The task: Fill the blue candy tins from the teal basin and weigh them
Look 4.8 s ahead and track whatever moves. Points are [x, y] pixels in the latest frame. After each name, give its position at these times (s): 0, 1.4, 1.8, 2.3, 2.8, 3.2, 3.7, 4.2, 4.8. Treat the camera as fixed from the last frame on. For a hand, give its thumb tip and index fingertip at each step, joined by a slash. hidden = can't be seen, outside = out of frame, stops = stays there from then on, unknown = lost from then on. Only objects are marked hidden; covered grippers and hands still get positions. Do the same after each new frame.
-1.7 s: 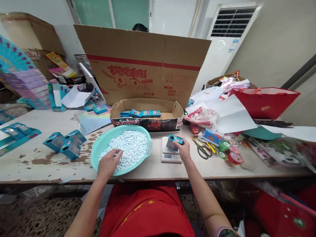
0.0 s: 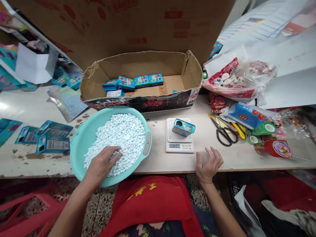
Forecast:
left hand: [121, 154]/[120, 150] [175, 121]/[178, 123] [178, 122]/[183, 124] [161, 121]/[160, 121] [120, 148]/[118, 147] [116, 142]/[114, 143] [182, 122]/[185, 121] [156, 126]/[155, 120] [182, 129]/[183, 123]

